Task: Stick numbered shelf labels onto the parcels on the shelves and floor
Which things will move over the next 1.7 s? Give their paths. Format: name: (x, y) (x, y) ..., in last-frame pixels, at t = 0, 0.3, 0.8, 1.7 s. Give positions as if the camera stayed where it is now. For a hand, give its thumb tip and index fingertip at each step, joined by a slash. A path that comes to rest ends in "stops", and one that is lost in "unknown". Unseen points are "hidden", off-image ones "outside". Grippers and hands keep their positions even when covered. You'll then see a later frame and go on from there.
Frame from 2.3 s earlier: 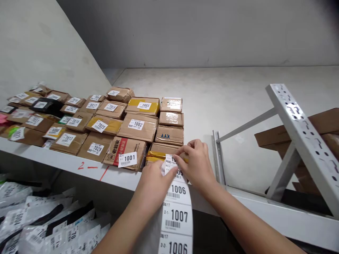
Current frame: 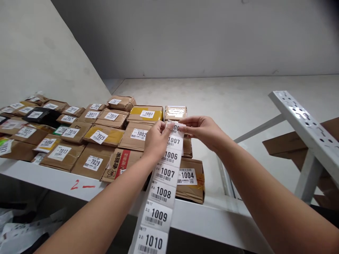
label 2-2-1006: (171, 157) (171, 149) (170, 158) (165, 144)
label 2-2-1007: (167, 174) (168, 166) (168, 176) (165, 163)
label 1010: (151, 242) (158, 238) hidden hidden
left hand: (175, 124)/(170, 131) (174, 124)/(173, 135) (173, 140)/(170, 151) (169, 151)/(169, 149)
right hand: (176, 126)/(178, 122) (178, 123)/(179, 123) (181, 124)/(187, 107) (168, 106)/(174, 108)

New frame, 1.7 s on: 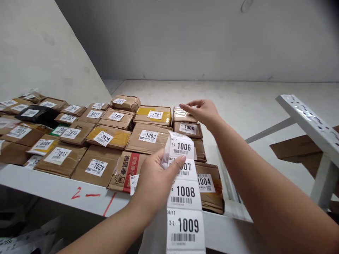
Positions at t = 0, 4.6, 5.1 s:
left hand: (187, 155)/(186, 153) outside outside

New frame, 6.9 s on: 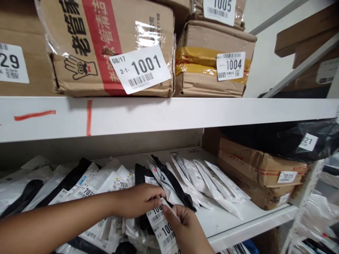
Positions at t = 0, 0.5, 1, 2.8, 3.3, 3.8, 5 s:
strip of numbered labels: (165, 231) (171, 228) (177, 225) hidden hidden (179, 218) (175, 210)
label 2-2-1007: (166, 235) (172, 223) (178, 212) stops
black plastic mailer: (144, 198) (162, 208) (149, 202) (143, 192) stops
left hand: (163, 201)/(165, 205) (158, 206)/(165, 193) (164, 201)/(169, 212) (173, 209)/(172, 191) (159, 190)/(166, 194) (168, 208)/(170, 213) (176, 186)/(168, 194)

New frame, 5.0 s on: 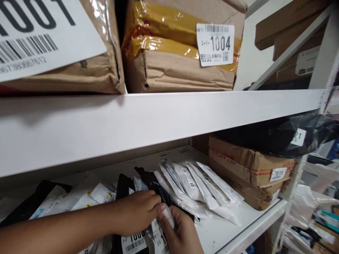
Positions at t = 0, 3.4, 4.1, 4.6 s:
strip of numbered labels: (163, 236) outside outside outside
label 1010: hidden (199, 239) (177, 233) (178, 231)
label 1011: hidden outside outside (192, 251)
left hand: (163, 203)/(155, 215) (168, 230)/(178, 240) (178, 220)/(174, 222) (176, 216)/(175, 210)
right hand: (159, 209)/(161, 225) (209, 233)/(197, 236) (185, 225)/(188, 249) unknown

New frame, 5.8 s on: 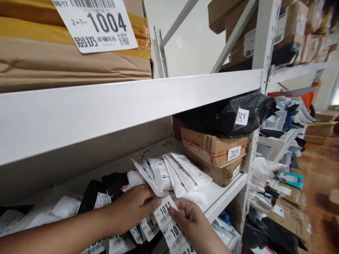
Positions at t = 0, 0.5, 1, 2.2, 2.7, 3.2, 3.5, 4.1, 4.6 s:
strip of numbered labels: (173, 229) (169, 231) (179, 243) (203, 211) (204, 205) (204, 210) (188, 218) (181, 228) (165, 223)
label 1011: (165, 211) (158, 213) stops
label 1013: (174, 234) (167, 230) (175, 240) hidden hidden hidden (177, 206) (176, 209) (159, 201)
clear white plastic mailer: (148, 198) (148, 194) (158, 205) (156, 199) (157, 193) (158, 194) (151, 199) stops
left hand: (161, 199)/(160, 207) (156, 206)/(160, 196) (155, 203)/(156, 195) (150, 192)/(154, 194) (151, 196)/(150, 201) (152, 195)/(153, 202) (155, 198)/(158, 202) (157, 195)/(168, 197) (160, 189)/(162, 197)
right hand: (167, 206)/(169, 218) (166, 202)/(170, 222) (179, 235)/(203, 248) (163, 195)/(153, 177) (176, 188)/(161, 174) (175, 193)/(157, 174) (177, 190)/(181, 177) (179, 199)/(188, 196) (162, 196)/(169, 197)

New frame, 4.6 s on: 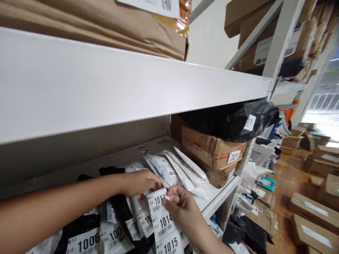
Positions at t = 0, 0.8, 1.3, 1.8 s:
strip of numbered labels: (164, 224) (174, 227) (175, 231) (178, 236)
left hand: (159, 188)/(161, 196) (157, 196)/(159, 193) (157, 204)/(154, 192) (157, 197)/(157, 202)
right hand: (163, 196)/(168, 197) (165, 203)/(170, 208) unknown

